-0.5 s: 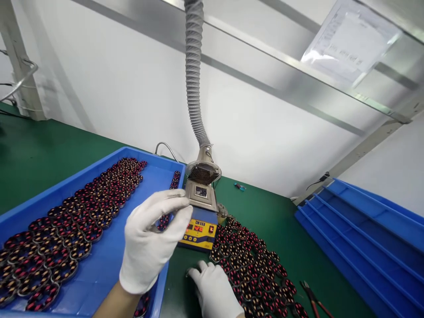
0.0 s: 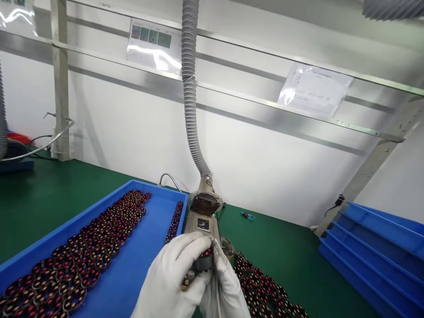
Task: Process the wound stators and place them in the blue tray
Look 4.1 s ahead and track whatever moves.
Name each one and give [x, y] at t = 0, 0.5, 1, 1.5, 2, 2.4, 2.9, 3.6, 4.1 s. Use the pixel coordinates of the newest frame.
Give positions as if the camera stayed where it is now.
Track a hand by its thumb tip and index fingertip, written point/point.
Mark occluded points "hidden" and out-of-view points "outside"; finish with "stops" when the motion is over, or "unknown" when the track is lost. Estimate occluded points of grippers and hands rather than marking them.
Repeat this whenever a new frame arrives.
wound stator with red and black coils: [203, 260] [218, 274] [225, 287] [226, 279] [219, 272] [208, 267] [212, 273] [211, 272] [215, 275]
left hand: [196, 268]/[209, 243] [212, 275]/[220, 258] [210, 288]/[223, 281] [212, 283]/[219, 271] [215, 284]/[221, 262] [184, 253]/[196, 256] [215, 292]/[218, 259] [202, 266]/[212, 271] [204, 296]/[219, 264]
right hand: [211, 248]/[197, 238] [223, 282]/[216, 262] [249, 276]/[231, 267] [253, 267]/[248, 258] [221, 272]/[210, 249] [214, 270]/[205, 251] [219, 268]/[208, 255] [215, 273]/[209, 258] [228, 266]/[204, 264]

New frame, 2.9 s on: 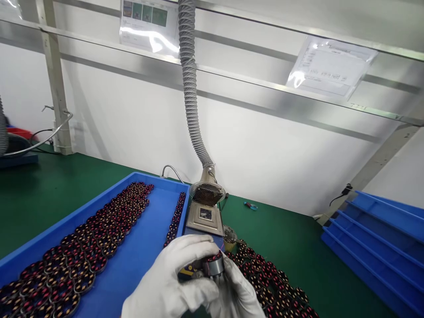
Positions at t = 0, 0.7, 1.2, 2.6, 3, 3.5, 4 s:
wound stator with red and black coils: [213, 264] [211, 263] [217, 266] [209, 263] [217, 268] [222, 264] [220, 271]
left hand: [217, 280]/[220, 249] [204, 255]/[214, 260] [207, 283]/[221, 254] [199, 260]/[208, 260] [197, 261]/[201, 244] [192, 249]/[194, 244] [201, 244]/[199, 226]
right hand: [221, 257]/[210, 244] [217, 262]/[212, 248] [231, 256]/[206, 253] [223, 263]/[212, 245] [231, 264]/[213, 248] [214, 272]/[228, 258] [213, 275]/[223, 276]

